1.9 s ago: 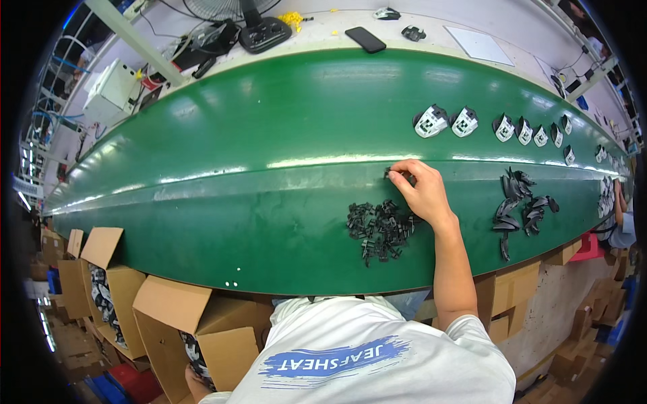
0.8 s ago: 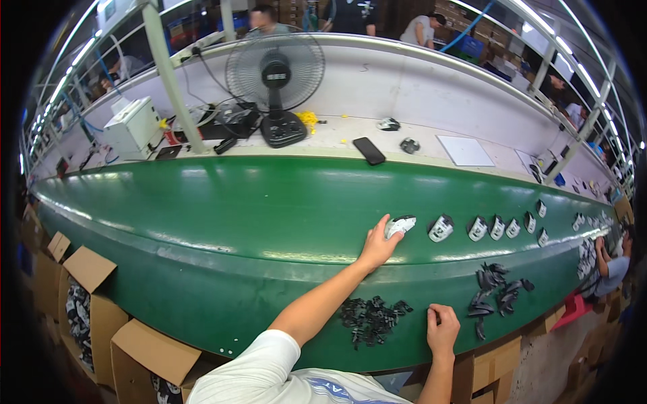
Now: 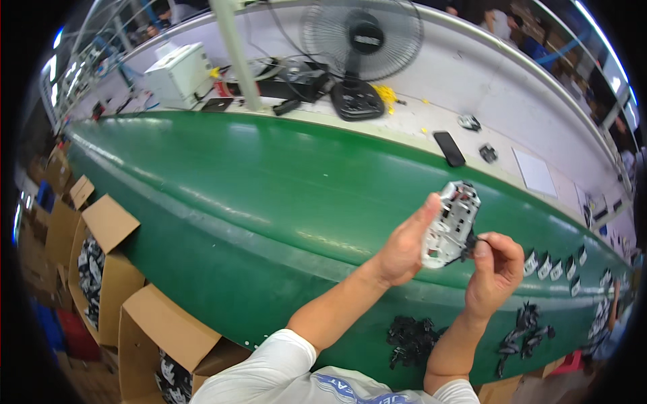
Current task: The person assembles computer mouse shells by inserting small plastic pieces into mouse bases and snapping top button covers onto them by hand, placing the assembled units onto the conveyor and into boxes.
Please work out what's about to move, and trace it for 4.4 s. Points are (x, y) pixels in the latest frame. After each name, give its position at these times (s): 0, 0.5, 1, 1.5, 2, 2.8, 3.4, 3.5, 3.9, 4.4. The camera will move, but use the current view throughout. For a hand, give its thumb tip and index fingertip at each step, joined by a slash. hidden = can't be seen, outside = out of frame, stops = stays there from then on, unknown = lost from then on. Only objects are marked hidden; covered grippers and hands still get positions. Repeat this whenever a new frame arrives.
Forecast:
white and black mouse shell: (450, 224) (471, 229) (473, 232) (474, 236) (478, 239) (469, 234) (457, 227) (457, 229) (463, 233) (461, 244)
small black plastic insert: (469, 245) (457, 231) (455, 233) (457, 233) (459, 233) (455, 232) (442, 226) hidden hidden hidden
left hand: (426, 196)/(466, 201) (446, 210)/(465, 207) (444, 209)/(467, 209) (460, 218)/(464, 209) (442, 212)/(465, 209) (440, 208)/(464, 206) (420, 201)/(458, 194) (429, 208)/(455, 193) (446, 228)/(455, 191) (428, 205)/(464, 208)
right hand: (478, 246)/(492, 236) (462, 232)/(472, 225) (463, 237)/(475, 235) (461, 240)/(474, 245) (462, 243)/(475, 240) (454, 249)/(469, 230) (431, 275)/(446, 248) (425, 281)/(444, 248) (422, 292)/(440, 256) (427, 288)/(441, 267)

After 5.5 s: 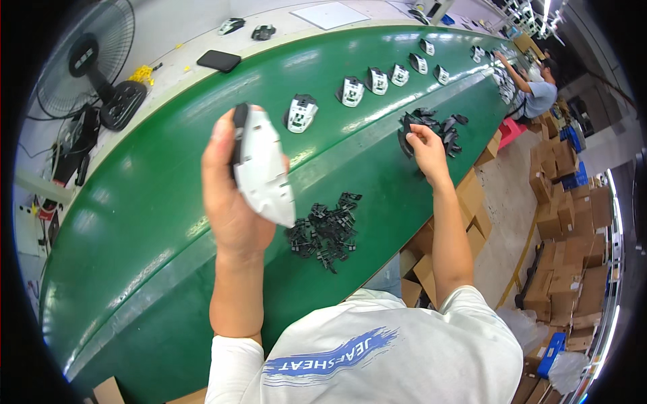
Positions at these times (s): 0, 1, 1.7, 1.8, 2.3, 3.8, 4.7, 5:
white and black mouse shell: (262, 165) (313, 162) (301, 155) (300, 156) (306, 163) (344, 187) (365, 188) (371, 171)
curved black mouse side cover: (405, 140) (346, 176) (342, 146) (338, 148) (338, 164) (358, 161) (375, 177) (380, 182)
left hand: (212, 124)/(255, 106) (297, 130)/(296, 119) (286, 126)/(277, 120) (287, 128)/(276, 120) (304, 133)/(294, 125) (317, 143)/(334, 149) (317, 183)/(316, 127) (391, 221)/(345, 142)
right hand: (409, 135)/(409, 128) (353, 183)/(338, 133) (343, 186)/(356, 153) (338, 188)/(348, 158) (338, 197)/(343, 174) (359, 124)/(317, 121) (409, 142)/(384, 147) (407, 129)/(376, 132)

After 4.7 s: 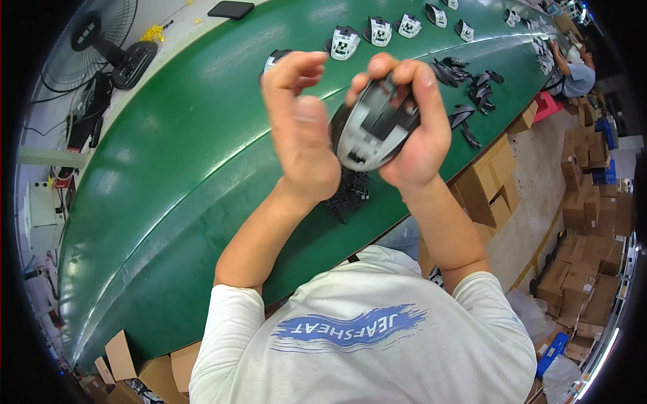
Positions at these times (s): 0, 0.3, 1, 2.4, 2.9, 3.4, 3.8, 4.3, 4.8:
white and black mouse shell: (374, 123) (383, 105) (153, 344) hidden hidden hidden hidden hidden hidden
white and black mouse shell: (274, 63) (274, 63) (274, 63) (270, 73) (240, 112) (275, 216) (296, 219) (298, 223) (301, 224)
small black plastic insert: hidden hidden hidden (327, 134) (316, 123) (281, 191) (297, 213) (307, 219) (304, 218)
left hand: (305, 106)/(314, 51) (407, 168)/(352, 71) (153, 372)/(143, 340) (275, 82)/(241, 71) (247, 109)/(213, 103) (226, 187)/(277, 152) (255, 185)/(308, 155) (270, 196)/(305, 158) (264, 192)/(308, 160)
right hand: (429, 73)/(397, 76) (427, 60)/(389, 60) (334, 73)/(326, 68) (334, 134)/(322, 128) (324, 117)/(316, 111) (289, 185)/(289, 168) (311, 207)/(315, 201) (314, 213)/(322, 206) (321, 219)/(315, 209)

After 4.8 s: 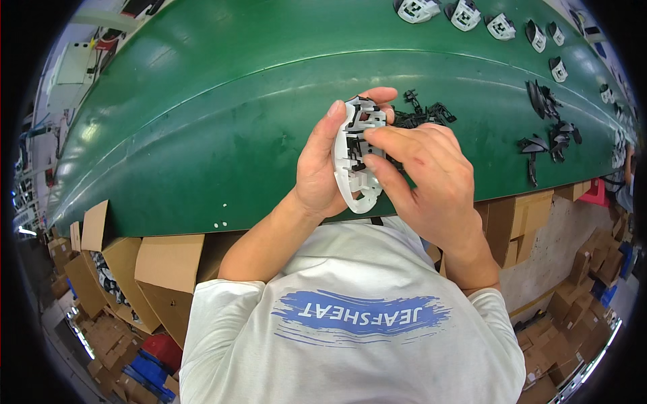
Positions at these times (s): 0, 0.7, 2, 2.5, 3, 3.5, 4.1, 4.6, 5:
white and black mouse shell: (359, 154) (358, 159) (380, 131) (359, 147) (333, 157) (380, 175) (377, 169) (371, 161) (383, 170)
curved black mouse side cover: (532, 171) (532, 171) (532, 171) (532, 171) (527, 169) (390, 198) (397, 191) (408, 151) (408, 183)
left hand: (324, 102)/(388, 94) (320, 101)/(391, 91) (333, 107)/(381, 112) (324, 118)/(360, 118) (306, 134)/(337, 131) (361, 142)/(386, 146) (364, 144)/(369, 142) (330, 132)/(370, 132) (366, 144)/(377, 144)
right hand: (373, 162)/(376, 147) (374, 205)/(363, 179) (385, 198)/(380, 157) (523, 179)/(532, 169) (526, 180)/(530, 172) (398, 182)/(402, 172) (398, 174)/(399, 126) (419, 159)/(422, 130) (419, 161)/(422, 139)

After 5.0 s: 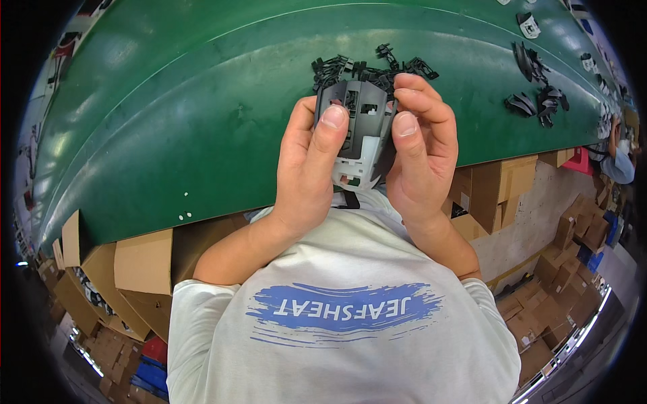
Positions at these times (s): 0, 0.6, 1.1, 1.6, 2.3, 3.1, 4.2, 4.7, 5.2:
white and black mouse shell: (356, 133) (365, 145) (403, 170) (385, 152) (369, 120) (326, 113) (386, 181) (380, 167) (381, 186)
curved black mouse side cover: (389, 146) (430, 167) (454, 180) (421, 153) (400, 112) (324, 120) hidden hidden hidden
left hand: (332, 103)/(346, 104) (363, 147)/(356, 123) (390, 160)/(397, 145) (353, 107)/(390, 108) (330, 74)/(370, 75) (269, 81)/(337, 68) (412, 249)/(394, 126) (409, 230)/(386, 123) (400, 235)/(383, 139)
right hand: (401, 120)/(402, 93) (421, 131)/(383, 78) (468, 102)/(387, 76) (441, 100)/(375, 98) (422, 51)/(369, 61) (398, 73)/(336, 33) (364, 201)/(378, 178) (368, 184)/(368, 161) (375, 190)/(368, 174)

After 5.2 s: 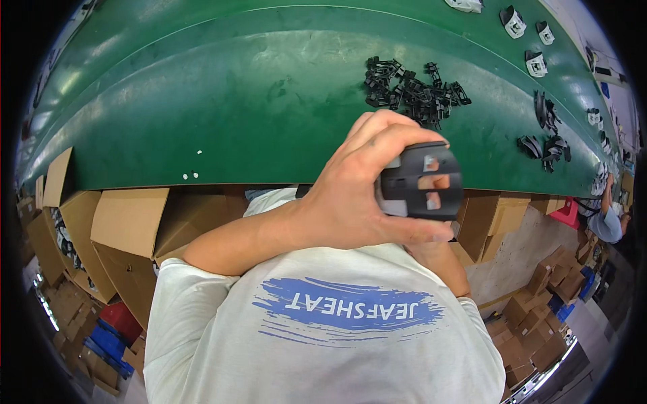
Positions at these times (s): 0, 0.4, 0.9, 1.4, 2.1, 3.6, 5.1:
white and black mouse shell: (420, 182) (418, 167) (415, 130) (350, 136) (360, 156) (85, 271) hidden
curved black mouse side cover: hidden hidden hidden (317, 133) (337, 156) hidden hidden
left hand: (426, 231)/(437, 139) (439, 230)/(432, 127) (431, 167)/(409, 90) (324, 81)/(385, 104) (338, 86)/(389, 133) (85, 263)/(84, 272) outside
right hand: (411, 185)/(404, 170) (412, 195)/(410, 173) (427, 146)/(411, 125) (388, 173)/(399, 138) (346, 227)/(353, 179) (483, 63)/(471, 47) (463, 105)/(468, 98)

